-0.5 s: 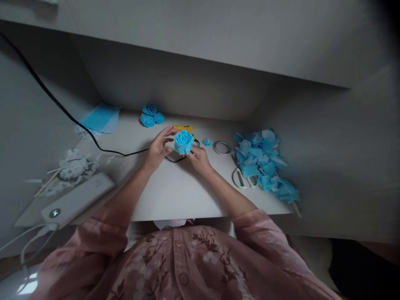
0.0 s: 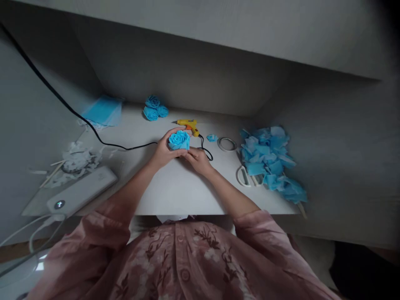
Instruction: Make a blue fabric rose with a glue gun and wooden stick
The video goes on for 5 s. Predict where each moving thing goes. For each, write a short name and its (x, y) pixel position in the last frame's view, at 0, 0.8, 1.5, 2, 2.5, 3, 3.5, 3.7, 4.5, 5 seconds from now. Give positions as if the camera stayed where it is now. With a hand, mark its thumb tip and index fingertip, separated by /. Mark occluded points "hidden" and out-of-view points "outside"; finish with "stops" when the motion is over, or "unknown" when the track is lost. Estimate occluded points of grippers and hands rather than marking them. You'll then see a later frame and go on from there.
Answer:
blue fabric rose on a wooden stick: (179, 141) (181, 142) (180, 143) (179, 140) (180, 139) (183, 137) (187, 135) (186, 137) (180, 140) (182, 142)
left hand: (188, 152)/(183, 130) (171, 133)/(174, 134) (173, 132)/(174, 130) (172, 133)/(168, 134) (161, 124)/(169, 130) (170, 129)/(171, 135) (179, 139)/(178, 134) (182, 142)/(180, 135) (189, 151)/(180, 124) (187, 160)/(179, 121)
right hand: (181, 152)/(182, 159) (188, 148)/(184, 152) (189, 148)/(183, 151) (188, 148)/(183, 150) (188, 148)/(183, 150) (190, 147)/(185, 152) (190, 147)/(185, 151) (188, 148)/(184, 152) (182, 152)/(183, 152) (184, 150)/(188, 153)

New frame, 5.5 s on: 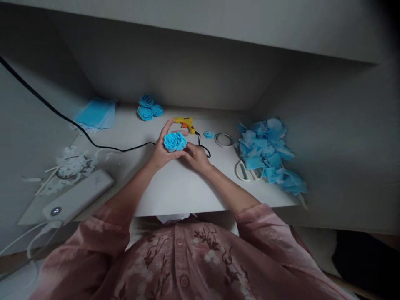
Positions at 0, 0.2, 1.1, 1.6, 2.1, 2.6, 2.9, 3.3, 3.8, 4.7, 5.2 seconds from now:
blue fabric rose on a wooden stick: (175, 142) (175, 142) (175, 141) (178, 139) (178, 137) (180, 139) (186, 140) (186, 144) (183, 145) (176, 145) (180, 140)
left hand: (187, 154)/(174, 118) (187, 152)/(174, 119) (187, 152)/(180, 129) (185, 148)/(181, 145) unknown

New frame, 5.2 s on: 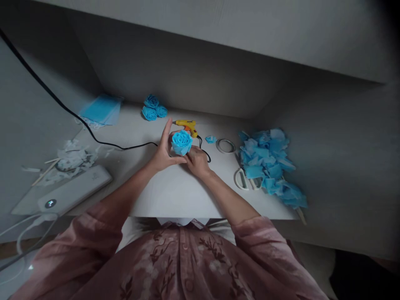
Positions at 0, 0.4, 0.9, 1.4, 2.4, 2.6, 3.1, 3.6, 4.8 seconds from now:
blue fabric rose on a wooden stick: (182, 142) (179, 148) (178, 145) (176, 143) (184, 139) (191, 137) (186, 139) stops
left hand: (187, 164)/(173, 117) (187, 161)/(179, 124) (184, 164)/(177, 119) (187, 155)/(177, 125) (178, 152)/(167, 117) (171, 142)/(168, 125) (174, 139)/(173, 136) (178, 149)/(174, 133) (181, 151)/(173, 122)
right hand: (180, 154)/(180, 155) (179, 156)/(179, 158) (179, 155)/(177, 155) (180, 152)/(179, 155) (185, 149)/(185, 153) (190, 145)/(190, 150) (189, 146)/(188, 150) (187, 146)/(188, 150) (184, 148)/(186, 151)

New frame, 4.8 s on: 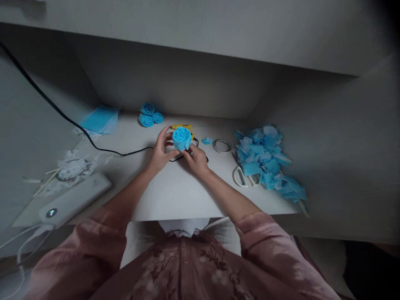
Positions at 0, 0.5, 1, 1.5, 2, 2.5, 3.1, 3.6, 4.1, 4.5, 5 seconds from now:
blue fabric rose on a wooden stick: (182, 139) (197, 129) (185, 137) (172, 138) (187, 150) (186, 144) (188, 147) (184, 145) stops
left hand: (178, 153)/(169, 126) (181, 152)/(174, 129) (183, 152)/(182, 147) (181, 148)/(179, 147) (188, 159)/(187, 159) (188, 157)/(185, 155) (189, 157)/(185, 154) (186, 155)/(182, 156) (186, 156)/(183, 153) (185, 155)/(183, 154) (183, 154)/(180, 155)
right hand: (181, 150)/(184, 153) (188, 146)/(187, 146) (181, 152)/(180, 151) (191, 141)/(188, 131) (178, 166)/(181, 125) unknown

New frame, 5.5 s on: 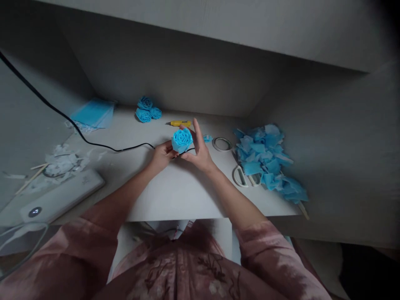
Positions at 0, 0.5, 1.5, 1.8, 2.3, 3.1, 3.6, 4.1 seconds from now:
blue fabric rose on a wooden stick: (182, 141) (184, 143) (178, 143) (183, 145) (185, 143) (184, 144) (175, 138) (169, 131)
left hand: (181, 151)/(179, 149) (185, 153)/(178, 149) (183, 152)/(177, 151) (186, 155)/(181, 153) (184, 153)/(179, 153) (185, 154)/(179, 149) (182, 147)/(177, 146) (177, 142)/(175, 143)

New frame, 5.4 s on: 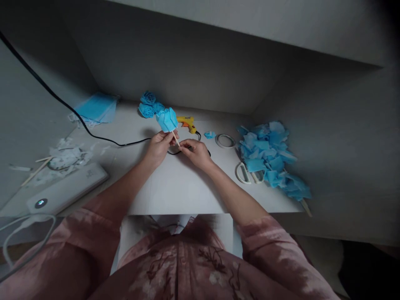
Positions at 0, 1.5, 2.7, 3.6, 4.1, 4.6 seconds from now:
blue fabric rose on a wooden stick: (167, 120) (181, 135) (185, 125) (188, 132) (190, 136) (182, 127)
left hand: (178, 131)/(175, 135) (186, 146)/(180, 142) (187, 144)/(181, 143) (187, 145)/(181, 143) (189, 149)/(182, 146) (185, 141)/(182, 140)
right hand: (180, 148)/(177, 147) (183, 142)/(183, 143) (203, 128)/(199, 113) (183, 145)/(197, 108) (181, 145)/(197, 111) (194, 138)/(198, 110)

